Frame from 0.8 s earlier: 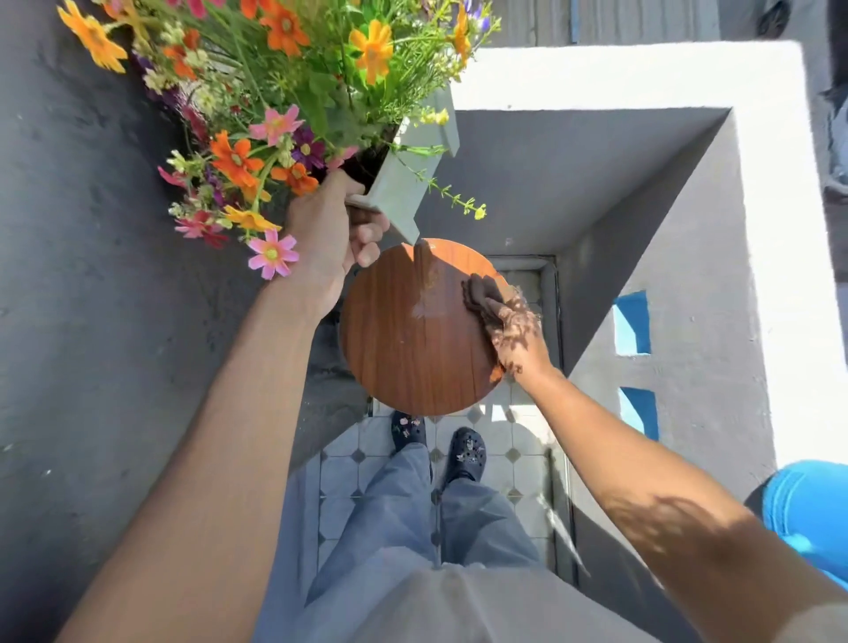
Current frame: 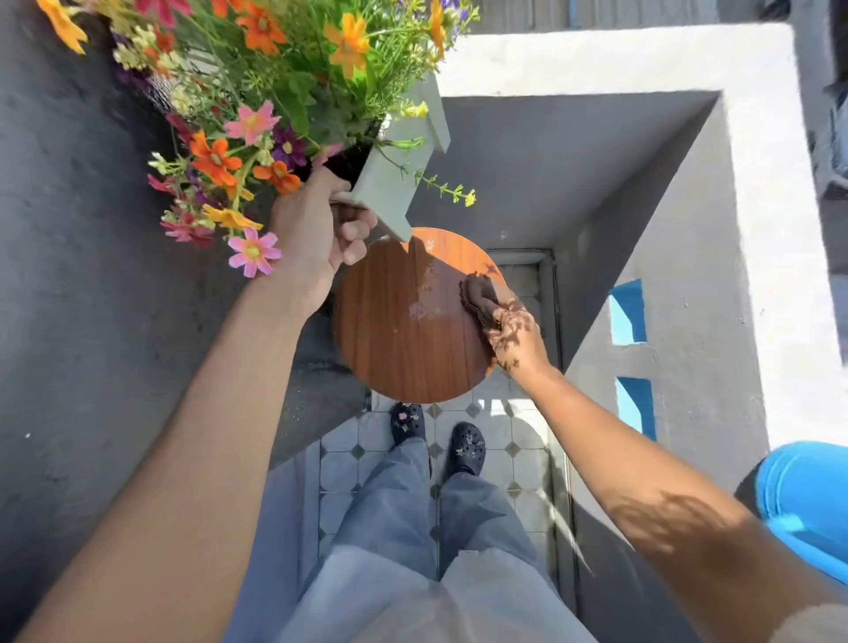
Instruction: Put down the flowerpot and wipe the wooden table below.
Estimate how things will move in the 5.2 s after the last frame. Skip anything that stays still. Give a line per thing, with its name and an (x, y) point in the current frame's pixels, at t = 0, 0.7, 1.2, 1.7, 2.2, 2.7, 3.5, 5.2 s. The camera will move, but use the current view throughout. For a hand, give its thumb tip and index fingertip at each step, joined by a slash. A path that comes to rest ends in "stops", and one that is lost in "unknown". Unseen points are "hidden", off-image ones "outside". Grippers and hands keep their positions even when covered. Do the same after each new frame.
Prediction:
white flowerpot with colorful flowers: (307, 103) (301, 104) (291, 66) (294, 55) (291, 45) (297, 46) (311, 123) (430, 304)
brown rag: (482, 298) (467, 315) (403, 365) (415, 275) (414, 227) (376, 338) (476, 300) (639, 442)
left hand: (345, 192)/(367, 200) (338, 193)/(358, 203) (331, 147)/(344, 157) (329, 130)/(347, 140) (329, 116)/(347, 126) (334, 127)/(355, 139) (351, 208)/(365, 218) (525, 363)/(538, 386)
right hand: (506, 344)/(506, 318) (483, 353)/(482, 324) (402, 404)/(386, 378) (401, 303)/(389, 268) (401, 256)/(390, 228) (376, 362)/(359, 345) (488, 328)/(480, 310) (659, 451)/(668, 414)

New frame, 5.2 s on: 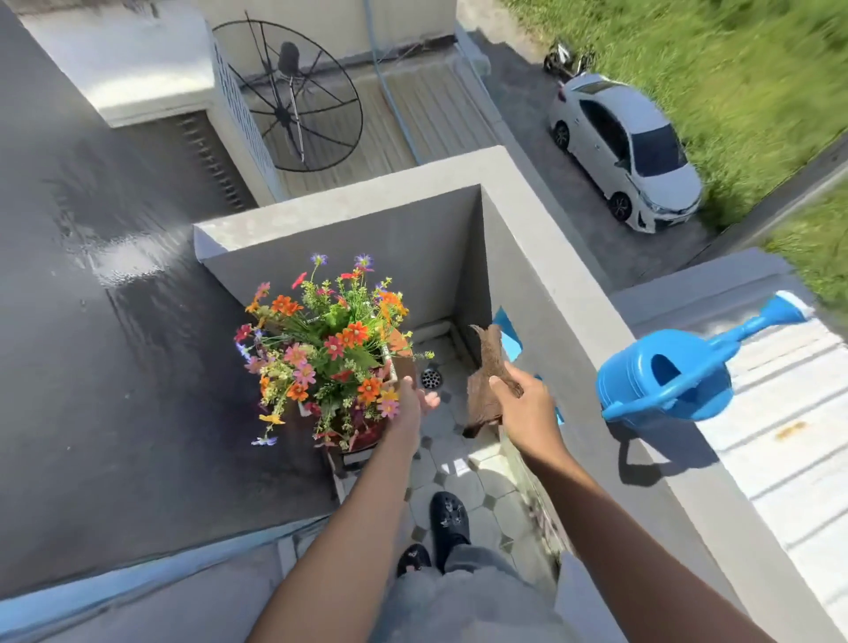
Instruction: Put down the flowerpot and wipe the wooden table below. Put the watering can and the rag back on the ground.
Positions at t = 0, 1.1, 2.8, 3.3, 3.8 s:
brown rag: (486, 381) outside hidden (461, 416) (452, 412)
blue watering can: (669, 378) (648, 373) hidden (458, 424) (458, 424)
left hand: (413, 369)/(430, 384) (757, 340)/(762, 351) unknown
right hand: (495, 379)/(497, 358) outside unknown

